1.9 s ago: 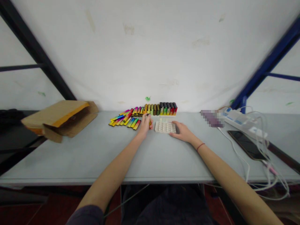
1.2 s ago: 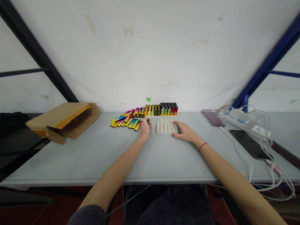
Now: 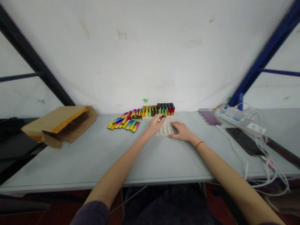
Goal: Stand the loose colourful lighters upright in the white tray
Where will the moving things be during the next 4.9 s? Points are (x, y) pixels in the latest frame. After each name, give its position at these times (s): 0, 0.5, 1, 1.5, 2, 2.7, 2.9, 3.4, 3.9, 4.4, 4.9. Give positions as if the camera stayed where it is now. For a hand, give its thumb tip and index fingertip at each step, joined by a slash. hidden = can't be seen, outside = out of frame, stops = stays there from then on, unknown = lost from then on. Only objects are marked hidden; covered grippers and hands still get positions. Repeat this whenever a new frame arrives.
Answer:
dark-topped gold lighter: (160, 119) (169, 121) (170, 122) (170, 122) (170, 122) (170, 122) (170, 122) (170, 122) hidden hidden hidden
red and gold lighter: (135, 127) (135, 127) (142, 125) (149, 123) (148, 123) (144, 123) (144, 123) (144, 123) (168, 120) (170, 124) (171, 123)
left hand: (164, 119)/(164, 117) (170, 121)/(171, 119) (142, 121)/(142, 124) (147, 121)/(149, 122) (148, 116)/(148, 118) (142, 118)/(144, 125) (142, 119)/(145, 125) (142, 118)/(145, 124) (170, 121)/(170, 119) (172, 124)/(170, 120) (171, 124)/(172, 119)

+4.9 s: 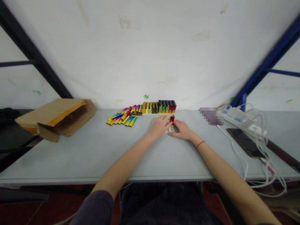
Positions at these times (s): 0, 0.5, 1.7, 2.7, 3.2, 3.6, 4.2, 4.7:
green and gold lighter: (133, 122) hidden (145, 116) (146, 116) (146, 117) (147, 116) (170, 124) (172, 124)
left hand: (171, 122)/(173, 116) (138, 118)/(136, 116) (144, 107)/(147, 113) (144, 112)/(147, 117) (144, 111)/(147, 117) (145, 110)/(149, 116) (171, 125)/(173, 122) (173, 125)/(173, 121)

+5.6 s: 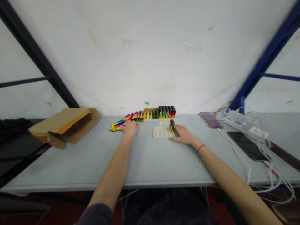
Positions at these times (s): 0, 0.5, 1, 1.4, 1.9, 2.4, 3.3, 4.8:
blue and gold lighter: (138, 126) (147, 125) (150, 122) (148, 123) (148, 122) (156, 122) (175, 129) (174, 127)
left hand: (139, 123)/(137, 123) (146, 117)/(149, 120) (147, 114)/(152, 122) (146, 117)/(149, 124) (145, 117)/(148, 124) (160, 119)/(159, 121) (175, 130)/(176, 126) (143, 123)/(137, 120)

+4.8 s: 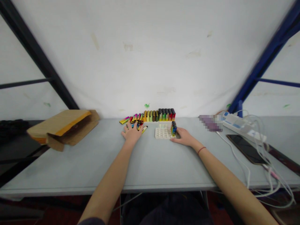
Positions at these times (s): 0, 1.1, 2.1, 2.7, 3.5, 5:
pale gold lighter: (144, 130) (150, 127) (148, 128) (154, 127) (174, 132) (174, 133)
left hand: (143, 125)/(137, 122) (150, 119)/(151, 123) (146, 124)/(149, 129) (155, 122)/(157, 125) (175, 133)/(178, 129) unknown

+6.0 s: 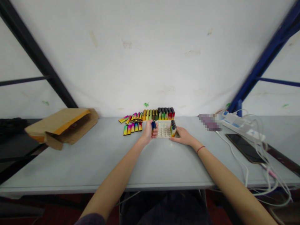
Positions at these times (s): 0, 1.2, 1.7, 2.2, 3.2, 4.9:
blue and gold lighter: (153, 126) (157, 128) (156, 128) (155, 127) (157, 128) (168, 124)
left hand: (153, 119)/(156, 126) (156, 119)/(158, 123) (155, 121)/(159, 126) (156, 123)/(157, 127) (157, 120)/(158, 124) (169, 124)/(170, 119)

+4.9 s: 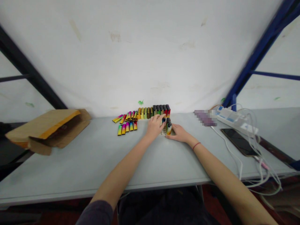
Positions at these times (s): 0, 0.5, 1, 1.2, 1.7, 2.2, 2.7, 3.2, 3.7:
red and gold lighter: (135, 126) (135, 126) (135, 126) (137, 126) (141, 126) (143, 129) (142, 125) (144, 126) (146, 127)

